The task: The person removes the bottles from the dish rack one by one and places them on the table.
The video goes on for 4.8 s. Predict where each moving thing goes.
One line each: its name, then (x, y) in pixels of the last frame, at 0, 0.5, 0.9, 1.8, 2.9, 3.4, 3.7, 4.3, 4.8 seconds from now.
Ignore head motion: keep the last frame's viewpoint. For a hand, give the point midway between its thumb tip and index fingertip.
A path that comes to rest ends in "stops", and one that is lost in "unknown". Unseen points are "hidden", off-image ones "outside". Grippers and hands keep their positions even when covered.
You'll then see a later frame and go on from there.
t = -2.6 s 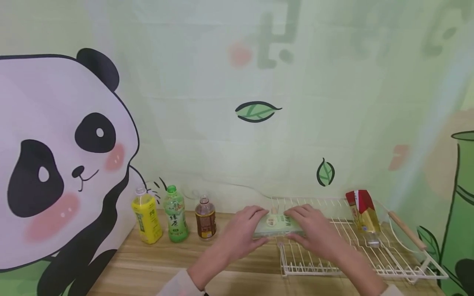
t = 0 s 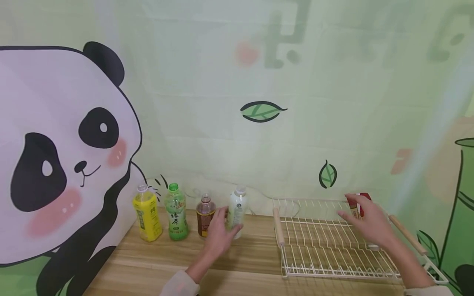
red and gold labeled bottle: (359, 206) (359, 206) (359, 206) (367, 217) (356, 209) (327, 199) (305, 204) (290, 216) (280, 224)
left hand: (234, 210) (230, 211) (229, 214) (228, 216) (228, 229) (239, 219) (260, 208) (273, 216) (268, 218)
right hand: (330, 199) (350, 201) (357, 209) (357, 215) (346, 211) (319, 202) (301, 206) (287, 216) (281, 221)

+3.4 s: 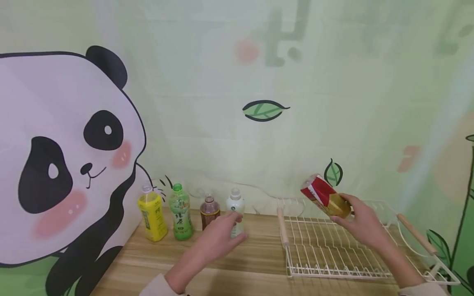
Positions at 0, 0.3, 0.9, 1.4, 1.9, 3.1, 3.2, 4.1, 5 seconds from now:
red and gold labeled bottle: (329, 200) (306, 205) (290, 218) (281, 226) (276, 222) (264, 222) stops
left hand: (243, 219) (263, 207) (277, 215) (272, 218) (264, 219) (258, 219) stops
right hand: (324, 201) (306, 205) (291, 215) (285, 221) (291, 207) (288, 238) (287, 240) (286, 250) (286, 261)

